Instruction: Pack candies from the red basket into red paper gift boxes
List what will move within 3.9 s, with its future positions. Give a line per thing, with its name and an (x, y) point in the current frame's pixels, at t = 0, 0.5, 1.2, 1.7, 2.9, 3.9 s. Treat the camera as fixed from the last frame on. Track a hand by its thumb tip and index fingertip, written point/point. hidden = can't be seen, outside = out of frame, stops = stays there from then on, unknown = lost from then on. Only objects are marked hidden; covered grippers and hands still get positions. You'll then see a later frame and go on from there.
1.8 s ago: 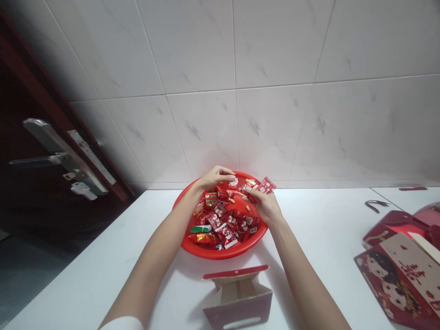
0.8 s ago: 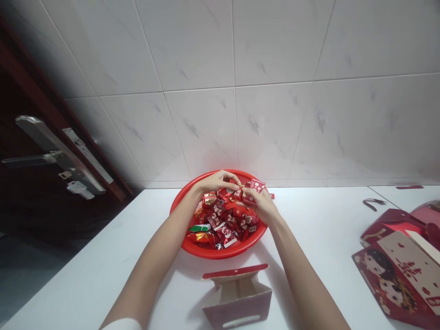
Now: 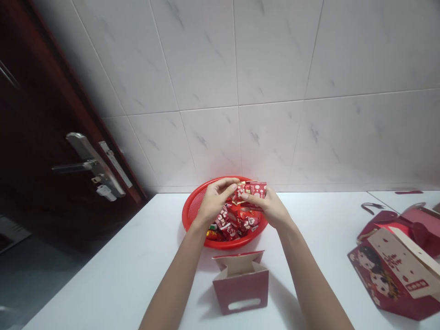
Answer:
handful of red wrapped candies: (250, 191) (261, 191) (266, 190) (259, 190) (267, 213) (250, 255)
left hand: (241, 185)/(240, 183) (244, 218)/(248, 218) (245, 186)/(244, 187) (238, 198)/(243, 191) (236, 265)/(242, 258) (244, 299)/(242, 263)
right hand: (240, 195)/(238, 186) (251, 191)/(251, 189) (256, 188)/(254, 183) (250, 189)/(248, 184) (258, 224)/(250, 204) (253, 256)/(243, 263)

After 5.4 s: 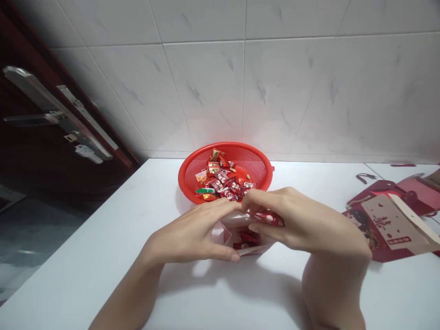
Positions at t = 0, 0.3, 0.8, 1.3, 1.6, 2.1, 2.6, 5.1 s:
handful of red wrapped candies: (265, 219) (258, 218) (246, 211) hidden hidden hidden hidden hidden
left hand: (245, 258)/(248, 222) (243, 250)/(247, 224) (240, 245)/(242, 216) (236, 225)/(246, 209) (234, 214)/(246, 211) (232, 193)/(234, 171) (240, 202)/(238, 187) unknown
right hand: (253, 225)/(257, 227) (247, 222)/(257, 224) (240, 214)/(241, 218) (255, 196)/(252, 193) (263, 198)/(256, 177) (266, 205)/(258, 195) (278, 214)/(270, 193) (259, 291)/(240, 288)

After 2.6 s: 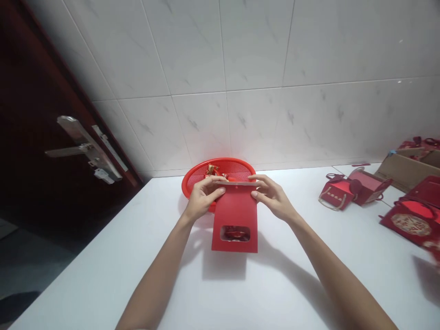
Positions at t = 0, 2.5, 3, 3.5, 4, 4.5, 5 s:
red paper gift box: hidden outside outside (82, 275) (235, 233) (227, 234) (225, 231)
right hand: (251, 192)/(247, 182) (251, 267)/(235, 263) (249, 267)/(237, 265) (247, 263)/(238, 259) (246, 254)/(243, 227) (247, 240)/(242, 226) (232, 248)/(232, 222)

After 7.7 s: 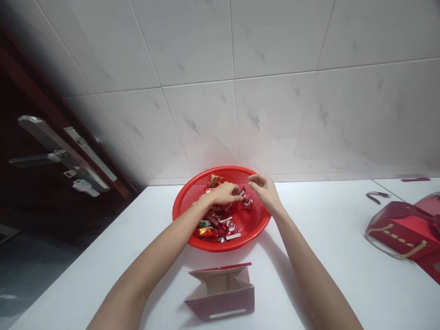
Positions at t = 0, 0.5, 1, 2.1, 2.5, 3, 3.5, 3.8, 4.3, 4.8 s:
left hand: (242, 199)/(239, 200) (249, 182)/(248, 187) (225, 200)/(224, 196) (219, 204)/(222, 199) (228, 199)/(227, 198) (226, 181)/(230, 185) (228, 184)/(231, 190) (230, 180)/(232, 186) (239, 177)/(236, 183) (239, 183)/(241, 170)

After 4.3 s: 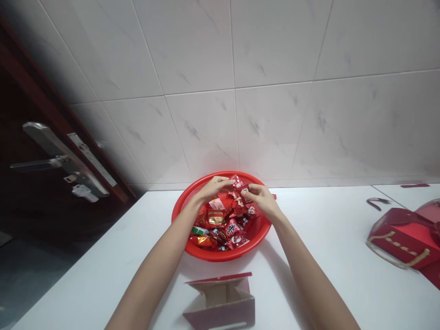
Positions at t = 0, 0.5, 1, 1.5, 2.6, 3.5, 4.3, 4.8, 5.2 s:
small bunch of red wrapped candies: (241, 187) (242, 188) (247, 188) (248, 189) (248, 189) (248, 188) (251, 188) (248, 189) (252, 189)
left hand: (239, 183)/(236, 189) (239, 189)/(241, 176) (222, 212)/(218, 208) (229, 201)/(235, 201) (219, 195)/(224, 195) (232, 196)/(234, 203) (247, 187)/(244, 188) (246, 184)/(243, 181) (226, 205)/(229, 200)
right hand: (239, 191)/(245, 197) (241, 190)/(241, 192) (246, 182)/(248, 188) (247, 182)/(248, 187) (248, 182)/(249, 187) (247, 181)/(248, 187) (250, 178)/(250, 184) (243, 185)/(244, 186) (251, 182)/(250, 183)

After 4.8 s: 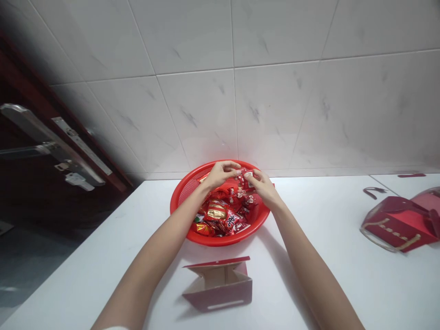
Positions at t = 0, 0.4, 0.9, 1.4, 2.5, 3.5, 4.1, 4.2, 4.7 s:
small bunch of red wrapped candies: (247, 178) (250, 178) (249, 176) (249, 177) (249, 176) (250, 176) (252, 173) (252, 172) (256, 170)
white and blue wrapped candy: hidden hidden hidden hidden hidden hidden (230, 166) (231, 166) (241, 169)
red and yellow wrapped candy: hidden hidden (226, 186) (225, 182) (222, 188) hidden (216, 187) (216, 187) hidden
left hand: (245, 173)/(241, 170) (224, 194)/(227, 189) (231, 181)/(226, 188) (222, 177)/(227, 170) (214, 184)/(227, 179) unknown
right hand: (241, 173)/(242, 174) (249, 170)/(248, 172) (247, 171)/(247, 170) (248, 170)/(245, 170) (248, 168)/(248, 170) (250, 169)/(250, 171) (252, 166)/(251, 167) (252, 165)/(251, 165) (255, 160)/(254, 161)

